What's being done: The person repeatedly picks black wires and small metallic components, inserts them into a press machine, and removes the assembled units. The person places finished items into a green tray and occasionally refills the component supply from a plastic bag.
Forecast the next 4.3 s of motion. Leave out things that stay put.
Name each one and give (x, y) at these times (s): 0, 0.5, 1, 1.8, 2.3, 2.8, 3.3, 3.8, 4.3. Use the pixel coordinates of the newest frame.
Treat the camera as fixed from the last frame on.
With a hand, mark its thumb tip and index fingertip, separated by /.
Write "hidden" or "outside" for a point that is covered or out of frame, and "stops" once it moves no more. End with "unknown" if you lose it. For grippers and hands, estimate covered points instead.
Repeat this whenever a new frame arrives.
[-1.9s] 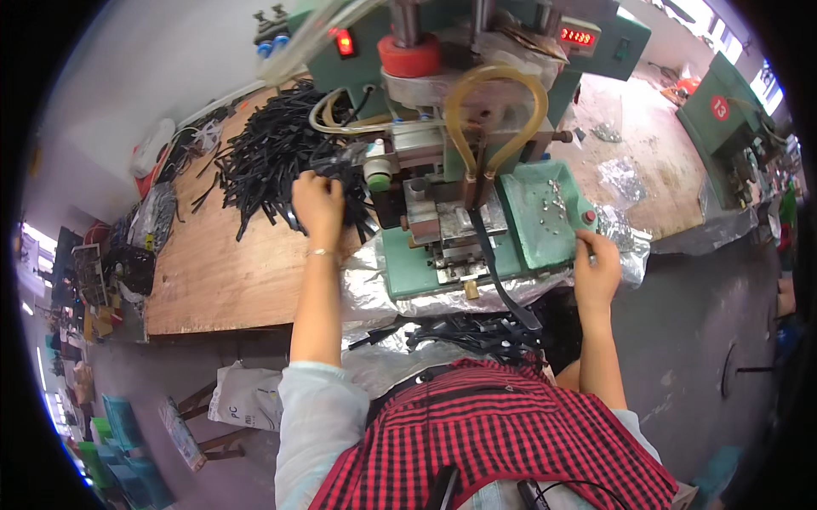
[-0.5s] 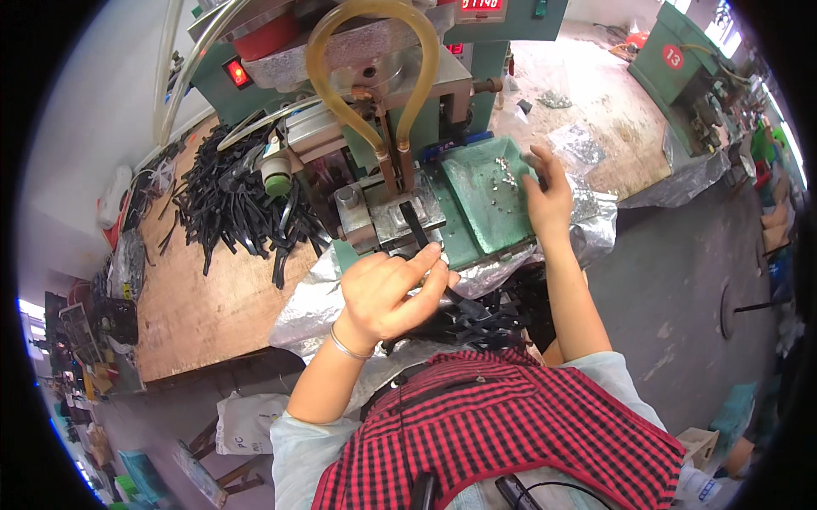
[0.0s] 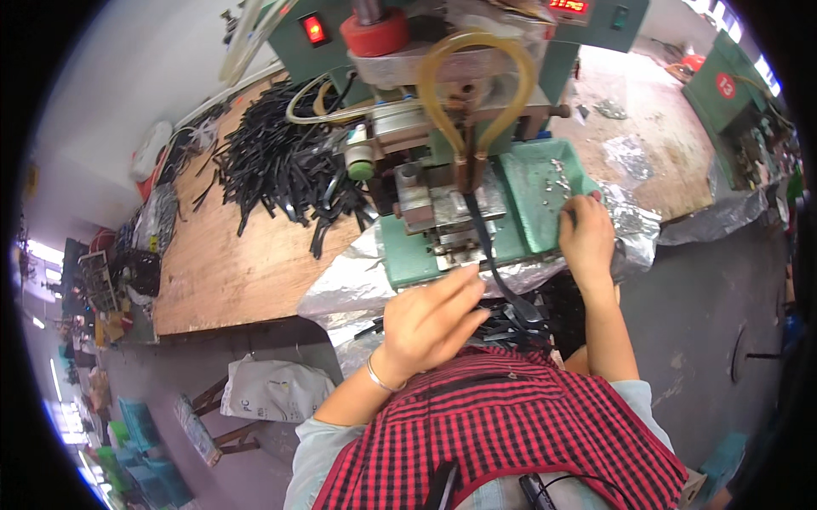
black plastic eyeglass arm: hidden hidden (320, 202) (480, 238) (483, 251) (491, 266) (491, 266) (491, 266) hidden
black plastic eyeglass arm: hidden hidden hidden hidden hidden hidden hidden (329, 208) (316, 154)
left hand: (474, 310)/(478, 285) (345, 177)/(336, 177) (302, 190)/(298, 183) (477, 280)/(489, 272) (485, 267)/(496, 260) (280, 227)/(271, 212) (343, 173)/(333, 172) (325, 194)/(326, 203) (329, 148)/(339, 147)
right hand: (565, 214)/(569, 210) (573, 205)/(568, 195) (576, 229)/(579, 219) (481, 214)/(491, 149) (556, 207)/(560, 201) (625, 176)/(615, 176) (550, 192)/(552, 186) (552, 190)/(548, 179) (475, 188)/(491, 147)

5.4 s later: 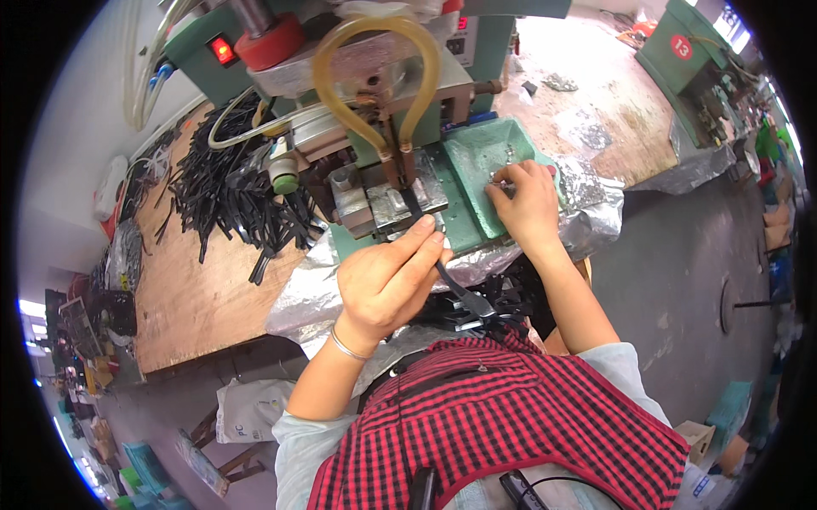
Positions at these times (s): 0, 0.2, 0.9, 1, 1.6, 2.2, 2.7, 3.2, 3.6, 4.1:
black plastic eyeglass arm: hidden hidden hidden hidden (288, 220) (441, 255) stops
black plastic eyeglass arm: hidden hidden hidden hidden hidden hidden hidden hidden (257, 225) (290, 224)
left hand: (437, 252)/(438, 237) (448, 282)/(439, 245) (270, 221)/(278, 214) (258, 228)/(265, 220) (270, 215)/(276, 214) (444, 255)/(445, 251) (414, 305)/(415, 290) (286, 206)/(296, 193) (243, 222)/(251, 219) (280, 225)/(285, 223)
right hand: (495, 187)/(502, 182) (499, 182)/(502, 179) (544, 198)/(545, 191) (563, 205)/(563, 196) (419, 178)/(433, 147) (544, 164)/(551, 140) (527, 190)/(533, 189) (508, 181)/(507, 173) (539, 211)/(537, 202) (420, 179)/(434, 145)

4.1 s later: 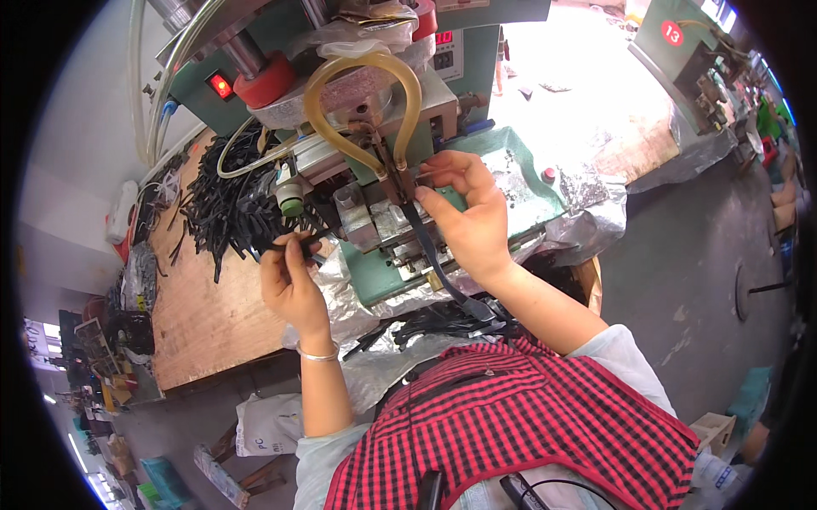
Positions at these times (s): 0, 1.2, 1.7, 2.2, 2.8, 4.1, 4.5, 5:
black plastic eyeglass arm: (301, 242) (272, 242) (264, 222) (436, 265) (440, 266) (440, 266) hidden hidden
black plastic eyeglass arm: hidden hidden hidden hidden hidden (287, 245) (328, 250) (436, 264)
left hand: (290, 244)/(295, 242) (260, 243)/(262, 228) (271, 213)/(271, 207) (448, 268)/(447, 259) (247, 316)/(241, 301) (282, 253)/(279, 249) (399, 278)/(403, 269) (437, 252)/(438, 249)
right hand: (419, 193)/(431, 159) (409, 194)/(407, 171) (413, 220)/(422, 149) (527, 195)/(529, 180) (535, 176)/(532, 173) (419, 194)/(426, 167) (443, 186)/(431, 153) (543, 173)/(542, 155)

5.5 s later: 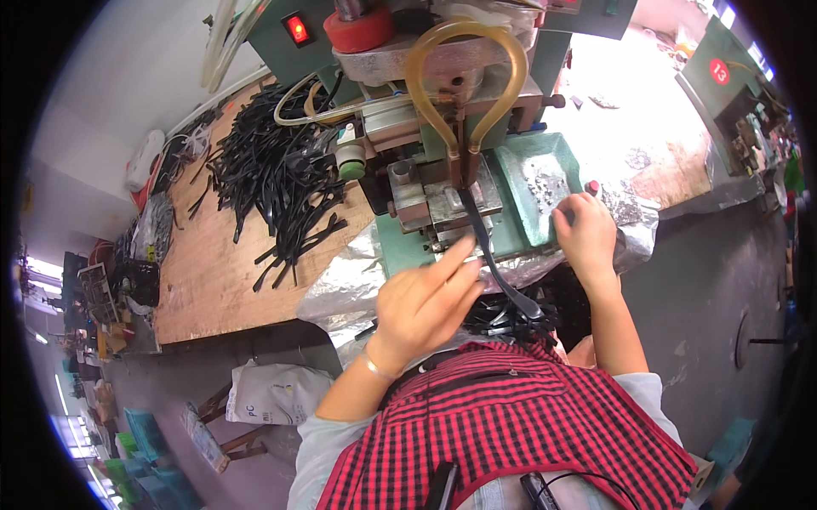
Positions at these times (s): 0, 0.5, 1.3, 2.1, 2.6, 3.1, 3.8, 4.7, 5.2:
black plastic eyeglass arm: hidden hidden (321, 201) (484, 256) (490, 262) (490, 262) (490, 262) hidden hidden
black plastic eyeglass arm: hidden hidden hidden hidden hidden hidden (309, 219) (476, 245) (485, 251)
left hand: (466, 286)/(474, 265) (315, 240)/(310, 233) (310, 196)/(311, 198) (493, 268)/(490, 260) (488, 285)/(488, 263) (361, 179)/(325, 163) (320, 215)/(308, 217) (461, 270)/(459, 262) (487, 294)/(493, 281)
right hand: (558, 212)/(565, 213) (539, 188)/(539, 179) (488, 170)/(492, 153) (568, 158)/(579, 122) (551, 200)/(559, 194) (545, 187)/(546, 182) (589, 212)/(589, 204) (494, 193)/(501, 139) (606, 169)/(617, 147)

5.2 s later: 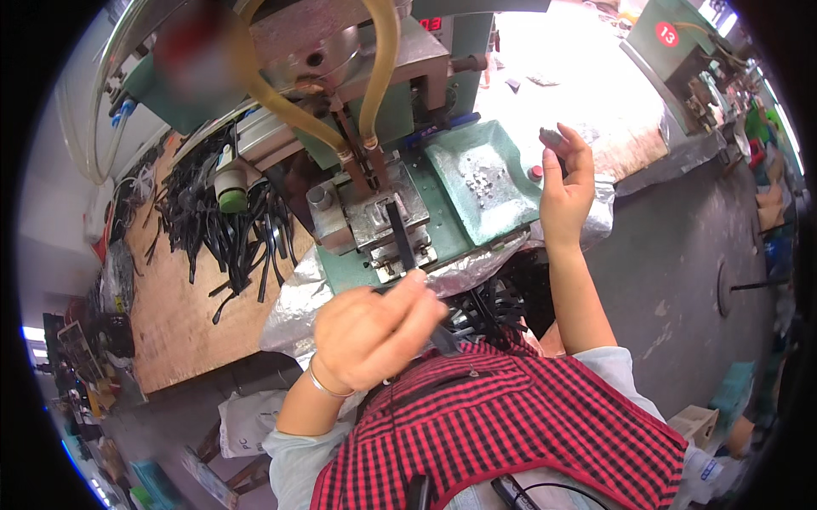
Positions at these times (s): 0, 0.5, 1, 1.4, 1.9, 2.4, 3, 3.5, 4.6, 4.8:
black plastic eyeglass arm: hidden hidden hidden hidden (241, 255) (277, 250) (406, 264) (418, 269) (424, 274) (424, 274)
left hand: (429, 309)/(430, 298) (442, 302)/(441, 290) (436, 297)/(435, 285) (230, 274)/(223, 268) (244, 243)/(236, 238) (265, 239)/(275, 247) (418, 277)/(416, 271) (426, 272)/(427, 262) (252, 251)/(243, 253) (248, 236)/(258, 238)
right hand: (549, 152)/(558, 127) (545, 147)/(550, 124) (499, 174)/(509, 171) (507, 174)/(509, 163) (562, 205)/(561, 197) (398, 195)/(400, 164) (412, 214)/(408, 149) (506, 167)/(512, 159) (559, 211)/(557, 203) (511, 190)/(509, 182)

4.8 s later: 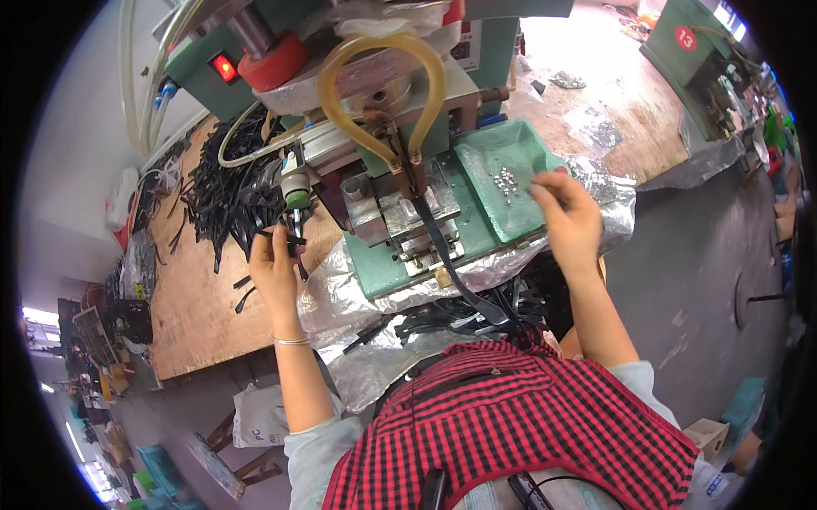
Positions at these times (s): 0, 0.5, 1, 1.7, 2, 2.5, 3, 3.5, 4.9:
black plastic eyeglass arm: (283, 237) (255, 262) (443, 266) (448, 267) (448, 267) (448, 267) (448, 267) hidden hidden
black plastic eyeglass arm: hidden hidden hidden hidden hidden (278, 232) (289, 225) hidden (451, 262)
left hand: (277, 228)/(286, 231) (226, 257)/(259, 231) (457, 256)/(448, 243) (406, 316)/(410, 298) (260, 246)/(257, 239) (279, 232)/(273, 229) (279, 228)/(278, 218) (418, 279)/(404, 264) (299, 245)/(291, 251)
right hand: (534, 189)/(533, 181) (422, 189)/(433, 138) (477, 165)/(471, 123) (518, 170)/(522, 169) (514, 171)/(514, 160) (592, 214)/(593, 207) (426, 182)/(432, 161) (429, 205)/(434, 146) (530, 180)/(529, 174)

